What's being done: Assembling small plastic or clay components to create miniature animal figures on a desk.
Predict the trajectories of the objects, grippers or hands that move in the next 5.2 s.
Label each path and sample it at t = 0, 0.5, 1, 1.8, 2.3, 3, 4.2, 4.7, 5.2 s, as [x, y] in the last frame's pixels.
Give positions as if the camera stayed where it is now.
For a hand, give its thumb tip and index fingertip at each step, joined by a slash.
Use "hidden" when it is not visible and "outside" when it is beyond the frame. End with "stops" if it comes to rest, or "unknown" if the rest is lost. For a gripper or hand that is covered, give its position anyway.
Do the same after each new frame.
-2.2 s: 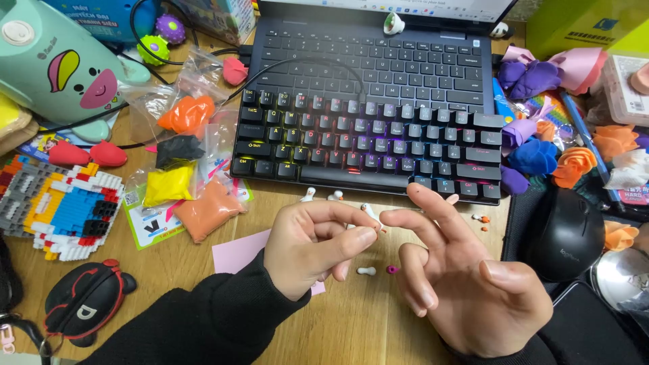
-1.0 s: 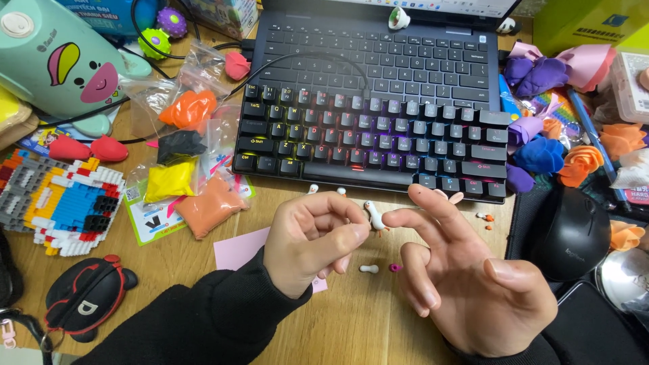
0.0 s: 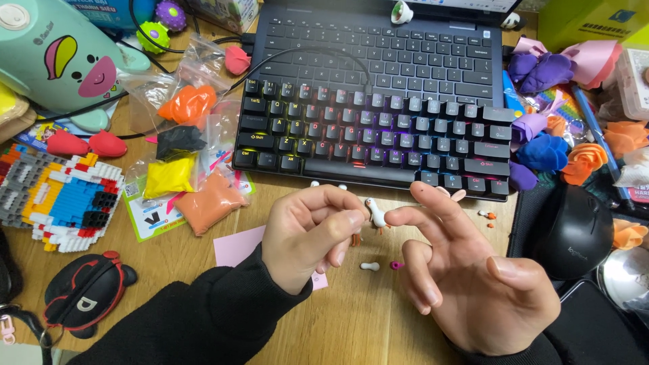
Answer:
left hand: [359, 214]/[363, 219] [358, 211]/[362, 217] [356, 210]/[365, 216] [360, 218]/[365, 217] [360, 216]/[366, 215] [363, 216]/[369, 220] [367, 213]/[378, 216] [367, 215]/[378, 212] [362, 212]/[364, 210]

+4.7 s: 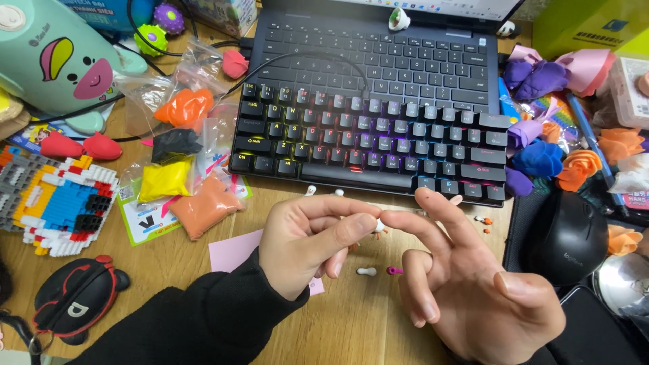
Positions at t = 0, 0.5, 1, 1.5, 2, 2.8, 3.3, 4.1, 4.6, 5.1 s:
left hand: [368, 220]/[380, 216] [364, 217]/[365, 215] [363, 217]/[366, 223] [364, 218]/[369, 222] [366, 225]/[373, 225] [364, 218]/[374, 225] [366, 220]/[375, 223] [371, 226]/[371, 221] [373, 228]/[371, 223] [375, 232]/[373, 226]
right hand: [499, 285]/[418, 194] [501, 282]/[420, 192] [502, 281]/[418, 194] [501, 285]/[416, 196] [500, 281]/[417, 194] [506, 282]/[418, 194] [499, 293]/[415, 194] [512, 294]/[426, 193] [512, 305]/[418, 202] [507, 292]/[416, 197]

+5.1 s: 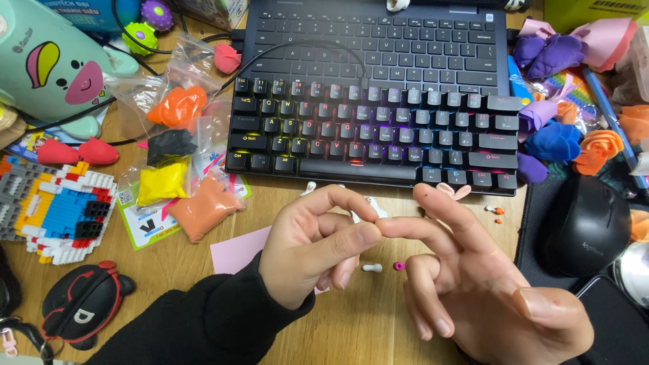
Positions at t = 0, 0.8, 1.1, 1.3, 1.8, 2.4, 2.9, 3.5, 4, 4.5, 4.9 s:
left hand: [373, 230]/[372, 223] [366, 224]/[374, 225] [364, 222]/[371, 227] [354, 220]/[360, 228] [350, 219]/[353, 229] [358, 216]/[368, 218] [360, 220]/[363, 223] [356, 219]/[367, 222] stops

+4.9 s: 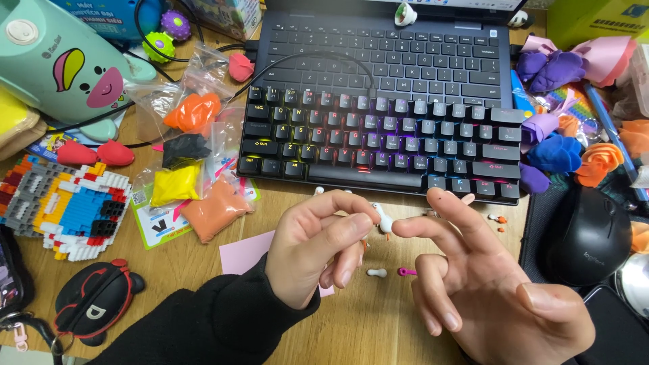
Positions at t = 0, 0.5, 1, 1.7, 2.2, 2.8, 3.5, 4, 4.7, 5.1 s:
left hand: [365, 219]/[378, 225] [356, 217]/[392, 200] [357, 215]/[394, 196] [365, 219]/[398, 199] [371, 218]/[387, 227] [368, 216]/[386, 228] [342, 189]/[360, 192] [339, 182]/[361, 180] [359, 194]/[381, 200] [365, 200]/[392, 199]
right hand: [524, 292]/[430, 193] [526, 293]/[433, 192] [527, 286]/[439, 185] [530, 285]/[446, 184] [530, 285]/[441, 186] [531, 294]/[439, 191] [502, 275]/[426, 183] [503, 266]/[414, 179] [517, 252]/[428, 173] [524, 259]/[433, 173]

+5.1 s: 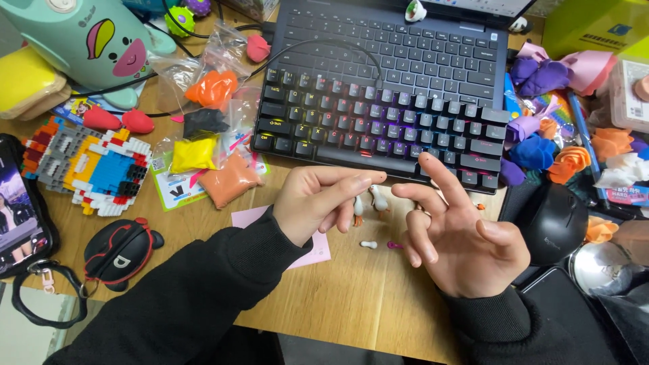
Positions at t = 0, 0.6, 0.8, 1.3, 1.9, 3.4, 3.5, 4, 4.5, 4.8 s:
left hand: [364, 177]/[386, 178] [368, 181]/[389, 182] [369, 181]/[388, 182] [369, 183]/[389, 185] [364, 176]/[386, 181] [353, 163]/[362, 169] [352, 161]/[363, 167] [354, 165]/[369, 172] [355, 171]/[367, 173] [358, 174]/[366, 177]

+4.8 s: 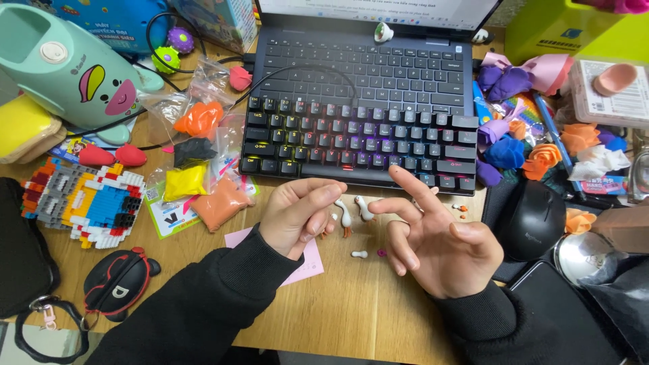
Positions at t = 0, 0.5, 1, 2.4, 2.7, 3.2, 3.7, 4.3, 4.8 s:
small white peanut-shaped clay piece: [359, 253] [359, 253] [359, 253] [390, 218] [383, 230] [376, 227] [373, 232] [370, 232] [375, 233]
left hand: [337, 189]/[345, 190] [336, 190]/[342, 193] [337, 194]/[349, 192] [350, 224]/[348, 186] [357, 227]/[356, 195] [360, 229]/[355, 198] stops
right hand: [455, 229]/[390, 170] [439, 217]/[391, 172] [372, 276]/[384, 228] [394, 224]/[398, 174] [389, 233]/[386, 186] [383, 234]/[381, 190] [381, 241]/[380, 193] [376, 245]/[374, 194] [378, 245]/[375, 194]

